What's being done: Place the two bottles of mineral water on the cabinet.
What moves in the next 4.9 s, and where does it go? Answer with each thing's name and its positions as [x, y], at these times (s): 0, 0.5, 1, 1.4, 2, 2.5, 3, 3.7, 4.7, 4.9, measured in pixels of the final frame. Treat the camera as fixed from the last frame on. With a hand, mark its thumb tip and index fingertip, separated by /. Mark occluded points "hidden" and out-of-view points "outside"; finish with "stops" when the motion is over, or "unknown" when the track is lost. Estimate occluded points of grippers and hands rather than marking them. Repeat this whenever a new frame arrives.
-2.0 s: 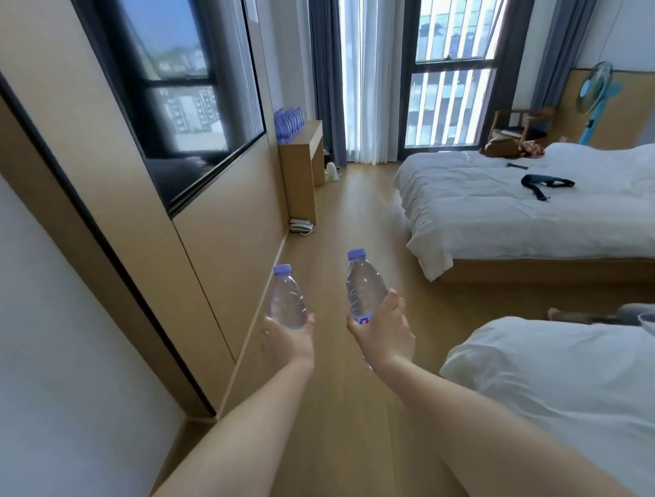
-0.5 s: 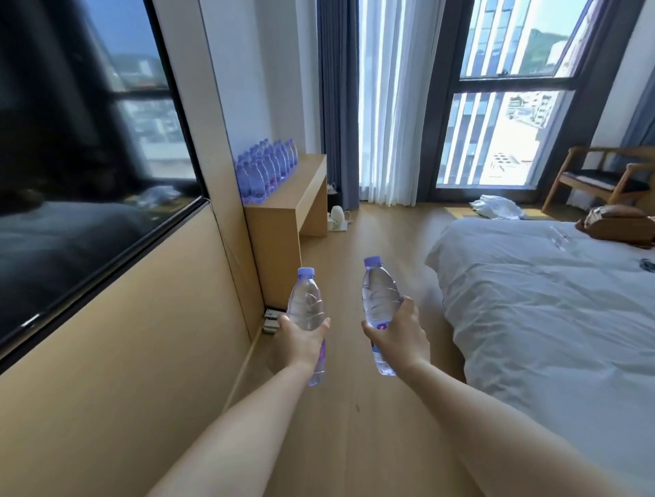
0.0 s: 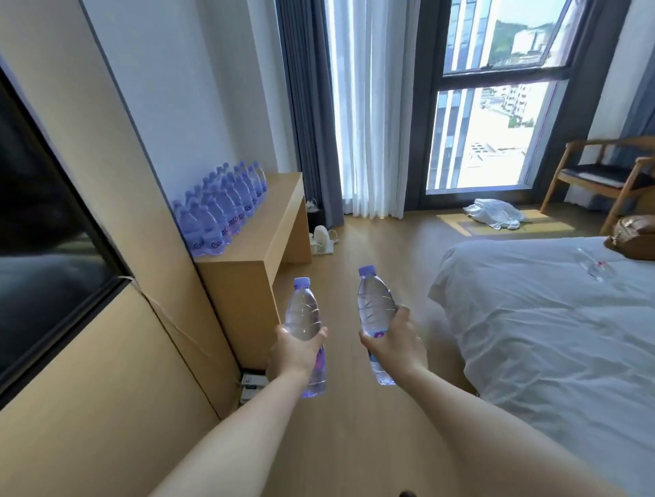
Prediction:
clear water bottle with purple cap: [305, 336] [306, 230] [293, 192] [295, 178] [279, 164] [258, 163] [242, 165] stops
clear water bottle with purple cap: [378, 324] [344, 218] [319, 187] [313, 173] [291, 158] [265, 159] [248, 164] [241, 165] stops
left hand: [323, 324]/[294, 332] [314, 229]/[294, 237] [301, 192]/[285, 200] [301, 179]/[289, 186] [281, 166]/[272, 172] [261, 167]/[254, 173] [244, 173]/[239, 171] [240, 177]/[240, 175] [271, 185]/[269, 187] [278, 193]/[276, 195]
right hand: [364, 330]/[390, 311] [336, 226]/[348, 216] [313, 192]/[322, 189] [308, 180]/[316, 175] [290, 166]/[290, 160] [266, 166]/[264, 165] [251, 172]/[245, 169] [244, 174]/[236, 171] [270, 184]/[274, 182] [280, 187]/[282, 186]

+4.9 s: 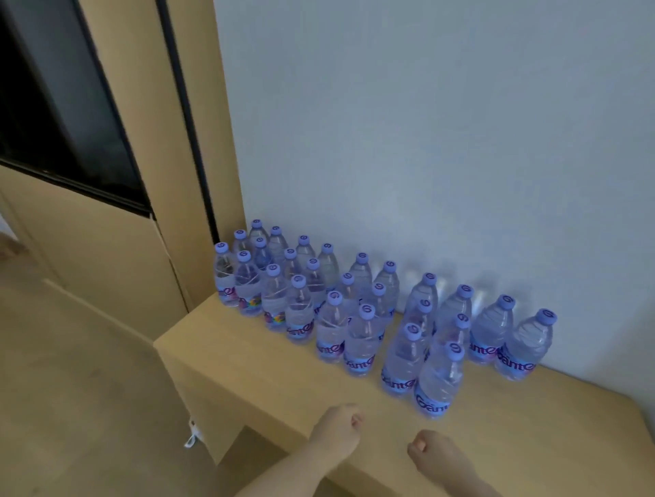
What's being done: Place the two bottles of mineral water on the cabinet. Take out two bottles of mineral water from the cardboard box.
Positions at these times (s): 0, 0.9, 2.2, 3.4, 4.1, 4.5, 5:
left hand: [352, 422]/[363, 421] outside outside outside outside outside outside
right hand: [408, 444]/[414, 454] outside/[8, 367] outside outside outside outside outside

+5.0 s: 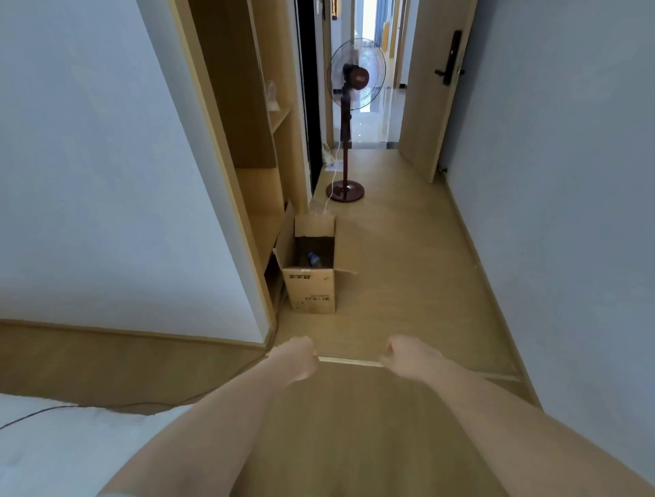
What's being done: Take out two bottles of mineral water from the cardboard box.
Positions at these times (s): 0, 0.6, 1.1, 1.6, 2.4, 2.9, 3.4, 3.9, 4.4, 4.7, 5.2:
clear water bottle with purple cap: hidden hidden hidden hidden hidden [317, 280] [317, 280] [317, 280] [314, 283] [312, 257] [305, 233]
left hand: [308, 353]/[311, 355] [331, 216]/[332, 223] [351, 185]/[351, 191] [339, 189]/[340, 190] [312, 224]/[313, 228] [314, 262]/[309, 265] [313, 271]/[310, 275] [310, 279]/[305, 280] [313, 282]/[307, 283] [313, 273]/[312, 274] [309, 256]/[311, 259]
right hand: [380, 357]/[388, 354] [373, 226]/[378, 232] [383, 186]/[387, 190] [361, 175]/[366, 169] [323, 213]/[325, 216] [318, 250]/[319, 252] [318, 267]/[318, 271] [319, 293]/[316, 296] [321, 298]/[316, 302] [319, 274]/[312, 276] [308, 249]/[306, 253]

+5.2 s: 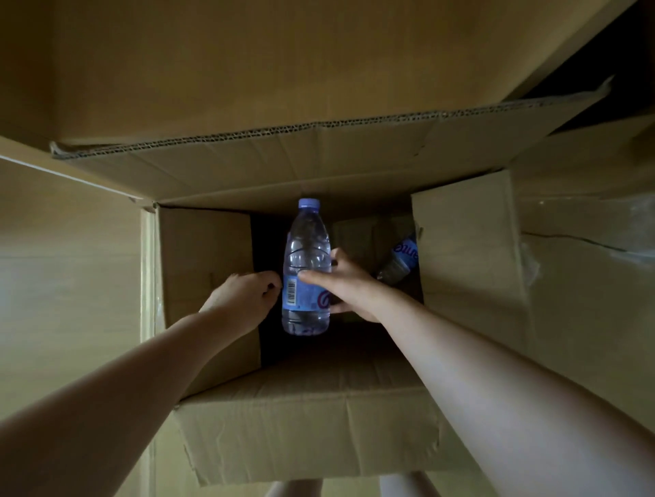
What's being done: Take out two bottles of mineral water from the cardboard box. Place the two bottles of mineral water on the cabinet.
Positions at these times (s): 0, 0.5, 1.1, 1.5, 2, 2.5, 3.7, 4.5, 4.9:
clear water bottle with purple cap: [307, 270] [309, 295] [322, 301] [318, 280] [308, 291] [306, 302] hidden hidden hidden
clear water bottle with purple cap: [402, 259] [402, 259] [402, 259] [402, 259] [398, 261] [353, 289] hidden hidden hidden
left hand: [272, 282]/[278, 287] [324, 286]/[313, 285] [337, 301]/[317, 288] [335, 289]/[318, 274] [326, 302]/[322, 286] [338, 298]/[309, 282] unknown
right hand: [298, 274]/[313, 261] [330, 263]/[325, 278] [353, 296]/[351, 297] [375, 302]/[358, 273] [372, 277]/[366, 259] [326, 268]/[345, 259] unknown

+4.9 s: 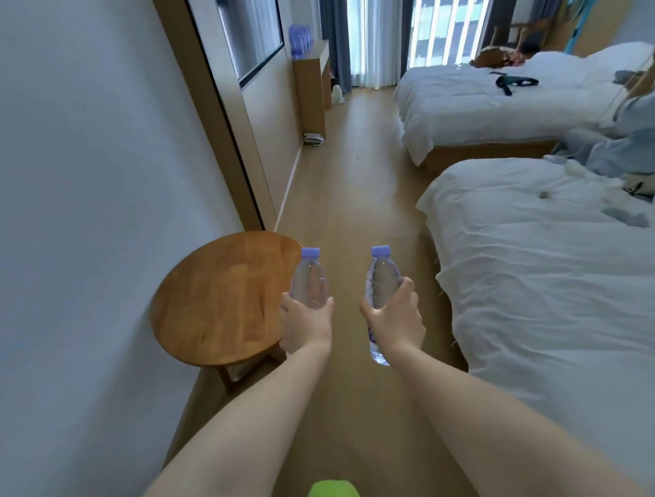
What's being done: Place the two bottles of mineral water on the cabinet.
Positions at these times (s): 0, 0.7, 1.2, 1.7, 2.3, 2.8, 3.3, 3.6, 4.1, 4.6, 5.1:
clear water bottle with purple cap: [309, 297] [333, 160] [354, 111] [349, 89] [360, 73] [351, 60] [351, 48] [351, 38] [342, 37] [335, 31] [328, 29]
clear water bottle with purple cap: [383, 305] [372, 137] [386, 87] [379, 69] [380, 51] [372, 39] [370, 31] [371, 23] [358, 18] [349, 13] [339, 13]
left hand: [330, 293]/[288, 294] [346, 158]/[323, 164] [363, 108]/[349, 117] [357, 85]/[345, 92] [366, 68]/[356, 74] [356, 58]/[348, 62] [355, 45]/[348, 48] [355, 34]/[348, 38] [345, 33]/[340, 37] [339, 27]/[334, 32] [331, 28]/[328, 30]
right hand: [362, 295]/[399, 279] [361, 153]/[384, 148] [375, 104]/[391, 101] [372, 83]/[384, 80] [374, 65]/[383, 64] [368, 52]/[375, 51] [367, 43]/[374, 43] [368, 35]/[373, 34] [354, 28]/[359, 27] [345, 24]/[349, 23] [334, 26]/[335, 25]

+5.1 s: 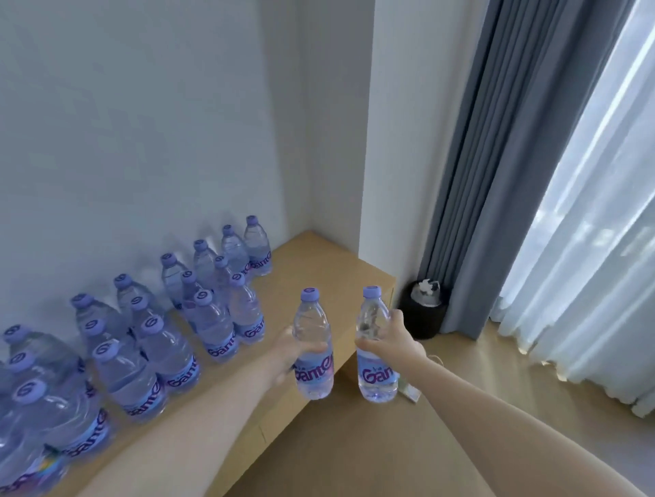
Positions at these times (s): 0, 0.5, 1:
clear water bottle with purple cap: [312, 344] [289, 278] [261, 265]
clear water bottle with purple cap: [376, 345] [319, 270] [282, 255]
left hand: [325, 349]/[321, 336] [300, 273]/[286, 271] [270, 263]/[266, 259]
right hand: [355, 338]/[380, 318] [308, 274]/[319, 260] [275, 262]/[280, 248]

